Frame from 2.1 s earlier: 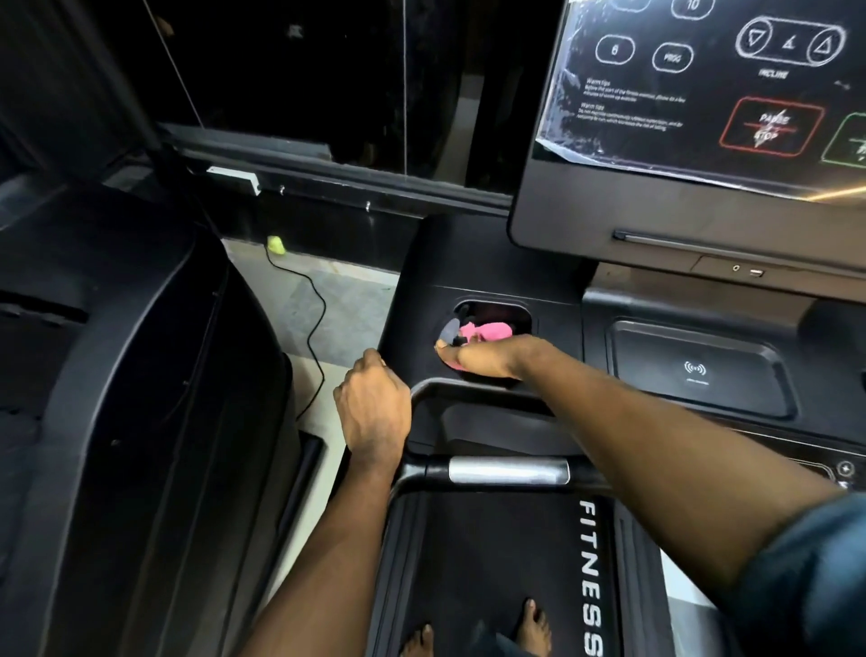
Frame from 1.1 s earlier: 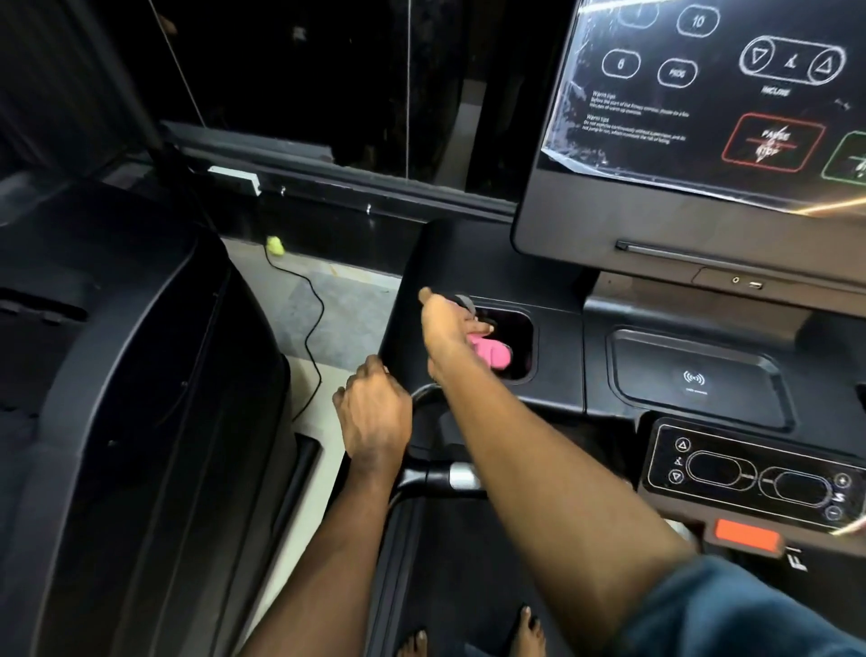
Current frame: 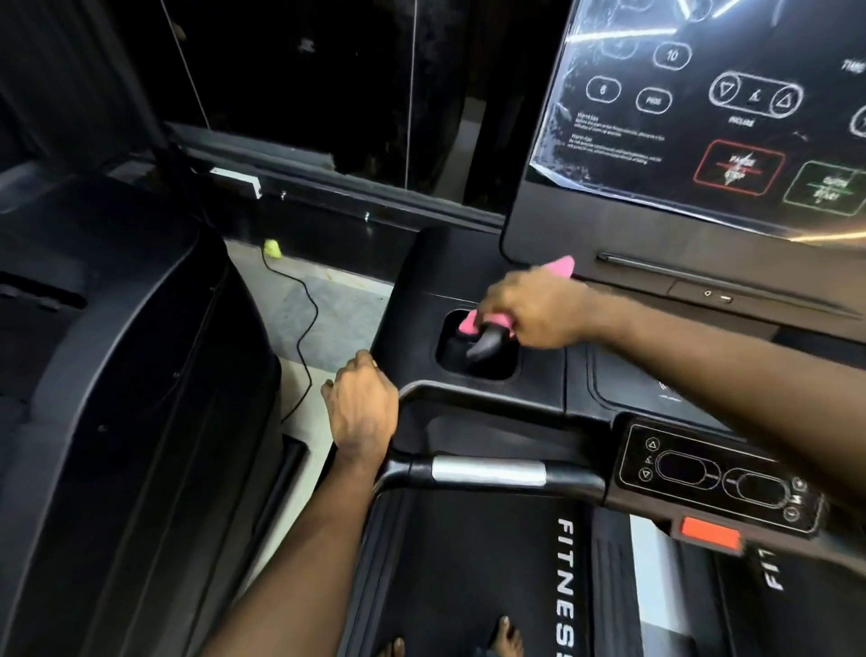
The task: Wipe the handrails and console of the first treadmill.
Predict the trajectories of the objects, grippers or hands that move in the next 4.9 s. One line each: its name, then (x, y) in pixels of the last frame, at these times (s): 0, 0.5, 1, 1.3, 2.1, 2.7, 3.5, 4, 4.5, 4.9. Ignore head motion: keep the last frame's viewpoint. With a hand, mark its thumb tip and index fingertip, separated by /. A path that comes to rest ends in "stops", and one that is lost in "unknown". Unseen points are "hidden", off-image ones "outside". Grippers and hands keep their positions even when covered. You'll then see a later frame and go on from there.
pink cleaning cloth: (506, 314) (488, 331) (490, 336) (472, 353) (500, 351) (498, 378) (421, 475) (416, 478) (440, 480) (441, 485)
left hand: (368, 372)/(371, 373) (362, 373)/(367, 371) (363, 374)/(367, 371) (363, 370)/(370, 366) (362, 374)/(370, 367) (353, 361)/(369, 360) (358, 410)/(374, 396) (352, 401)/(372, 393) stops
right hand: (497, 325)/(483, 328) (430, 353)/(485, 382) (446, 374)/(482, 385) (438, 367)/(435, 348) (507, 374)/(496, 357) (529, 389)/(506, 362) (385, 512)/(424, 460) (381, 530)/(402, 436) (374, 423)/(401, 449) (375, 430)/(401, 460)

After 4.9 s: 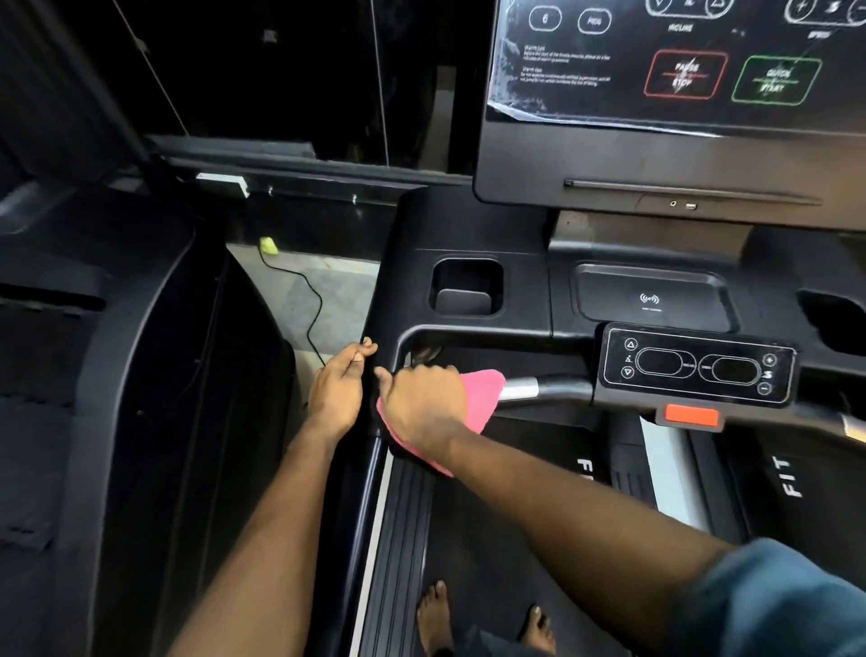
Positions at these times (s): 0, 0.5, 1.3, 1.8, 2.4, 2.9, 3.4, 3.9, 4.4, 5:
pink cleaning cloth: (447, 412) (482, 401) (469, 409) (483, 364) (570, 361) (638, 424) (615, 437) (558, 354) (479, 247) (494, 282)
left hand: (356, 357)/(375, 348) (358, 354)/(371, 344) (357, 366)/(378, 352) (486, 336)/(466, 308) (496, 288)/(457, 268) (597, 423)/(545, 384) (525, 379)/(529, 370) (448, 186)/(455, 195) (293, 142)/(307, 152) (375, 257)/(364, 235)
right hand: (380, 370)/(409, 397) (428, 374)/(446, 398) (411, 403)/(431, 397) (496, 259)/(464, 290) (569, 291)/(588, 309) (645, 367)/(647, 339) (655, 410)/(688, 394) (614, 372)/(624, 374) (616, 249)/(625, 236) (650, 259)/(671, 248)

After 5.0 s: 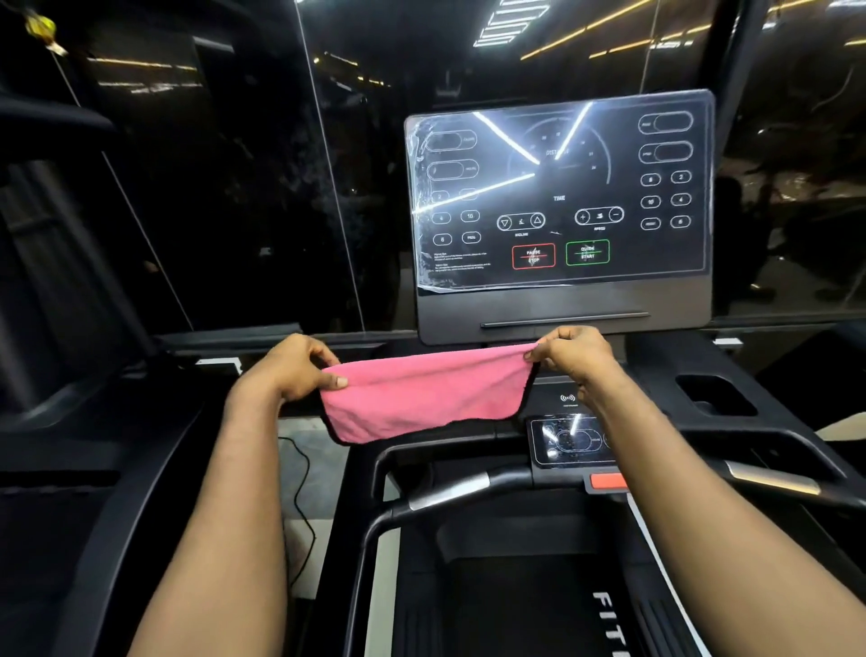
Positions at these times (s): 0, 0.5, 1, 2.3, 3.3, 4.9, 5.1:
pink cleaning cloth: (428, 393) (432, 379) (438, 369) (446, 406) (416, 505) hidden hidden
left hand: (346, 388)/(339, 376) (339, 333)/(327, 358) (330, 304)/(334, 340) (442, 360)/(425, 372) (348, 478)/(352, 466) (367, 450)/(352, 447) (363, 453)/(353, 449)
right hand: (526, 364)/(531, 354) (528, 342)/(533, 345) (556, 313)/(550, 340) (473, 406)/(452, 368) (374, 498)/(398, 506) unknown

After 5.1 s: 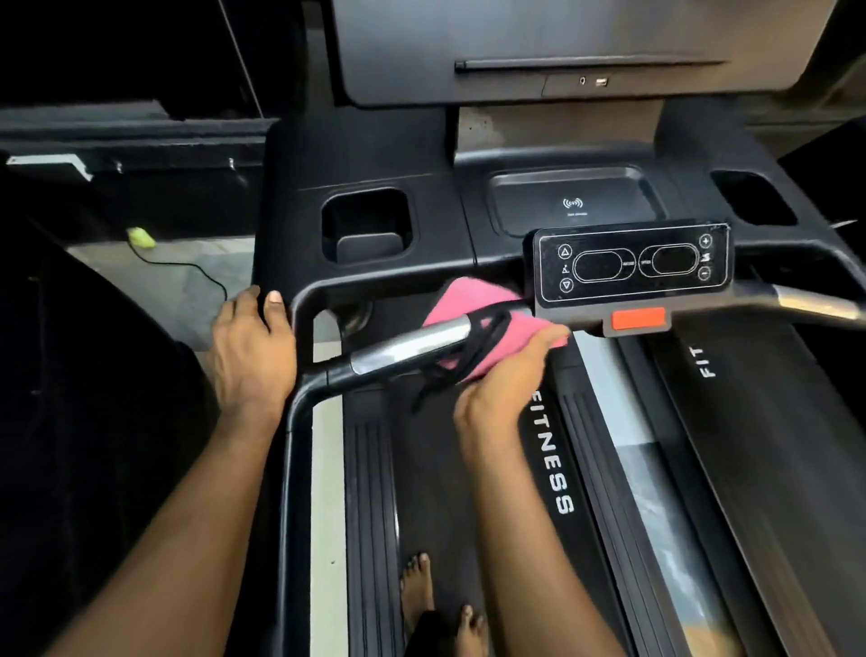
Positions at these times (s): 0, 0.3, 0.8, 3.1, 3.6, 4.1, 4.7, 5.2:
pink cleaning cloth: hidden hidden (351, 379) hidden hidden (476, 256) (437, 216) (418, 177)
left hand: (269, 294)/(255, 288) (261, 297)/(257, 291) (259, 305)/(259, 292) (281, 273)/(259, 268) (273, 279)/(258, 270) (271, 279)/(257, 275) (331, 217)/(329, 196) (328, 222)/(316, 193)

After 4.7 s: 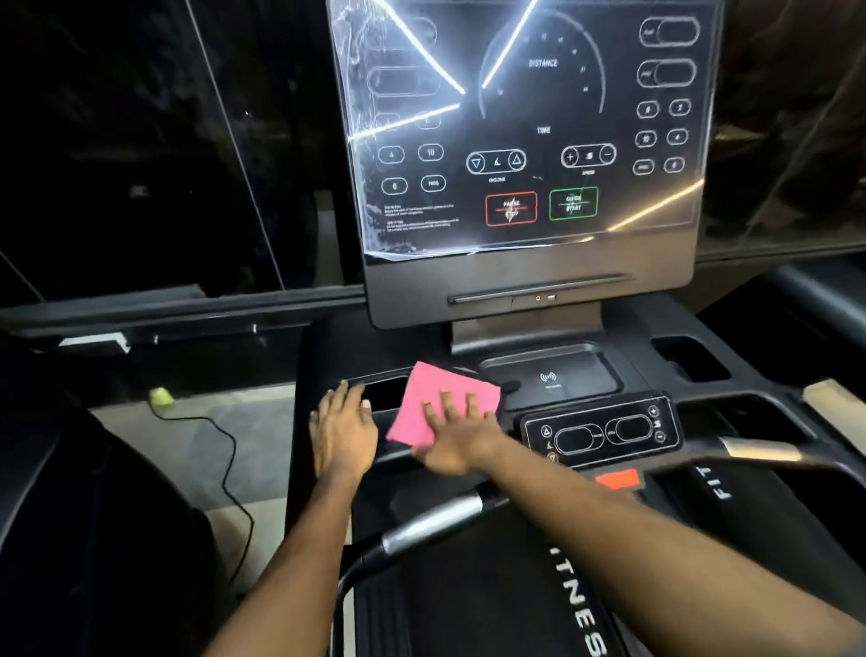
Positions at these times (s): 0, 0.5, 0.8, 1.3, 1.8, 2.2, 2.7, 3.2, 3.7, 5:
pink cleaning cloth: (444, 402) (425, 367) (424, 370) (444, 370) (449, 353) (418, 329) (385, 345) (382, 345) (447, 360) (496, 328)
left hand: (359, 406)/(357, 387) (356, 407)/(346, 384) (355, 409)/(343, 385) (354, 407)/(344, 383) (351, 402)/(346, 378) (327, 396)/(330, 376) (326, 396)/(329, 378) (324, 398)/(327, 378) (341, 398)/(342, 377) (357, 403)/(361, 385)
right hand: (412, 444)/(428, 393) (404, 377)/(409, 338) (402, 378)/(410, 342) (430, 377)/(433, 350) (443, 362)/(456, 341) (418, 323)/(438, 313) (379, 352)/(384, 326) (376, 373)/(359, 329) (458, 359)/(460, 331) (473, 341)/(528, 320)

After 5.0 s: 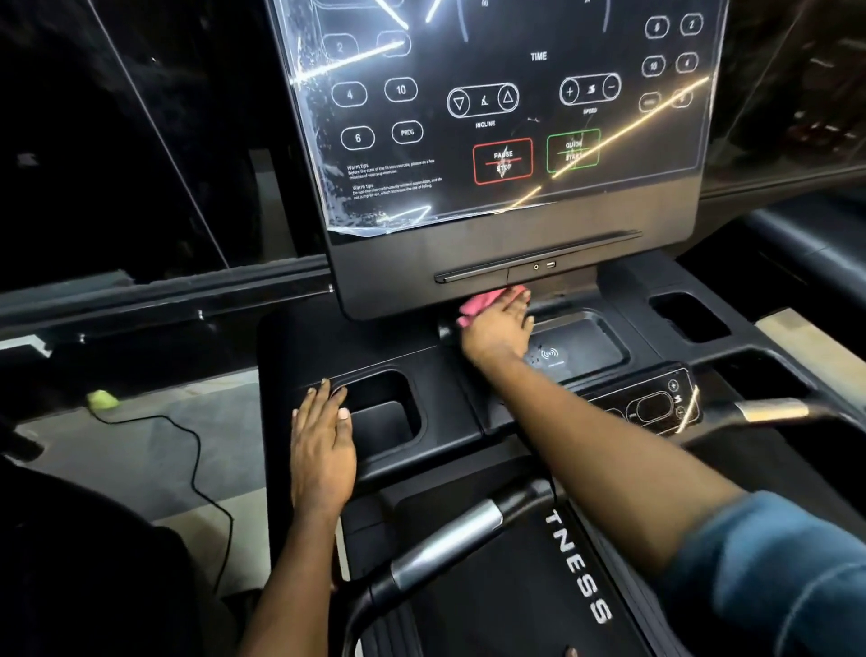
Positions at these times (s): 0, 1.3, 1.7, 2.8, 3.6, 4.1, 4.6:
pink cleaning cloth: (487, 305) (503, 331) (585, 308) (444, 370) (475, 394) (539, 356) (557, 347)
left hand: (338, 411)/(340, 388) (331, 409)/(339, 387) (342, 404)/(344, 384) (332, 407)/(338, 387) (358, 409)/(349, 385) (418, 379)/(408, 356) (419, 380)/(409, 354)
right hand: (463, 322)/(522, 293) (468, 351)/(471, 312) (568, 309)/(574, 322) (405, 371)/(422, 330) (443, 408)/(441, 360) (506, 375)/(500, 327) (522, 365)/(526, 317)

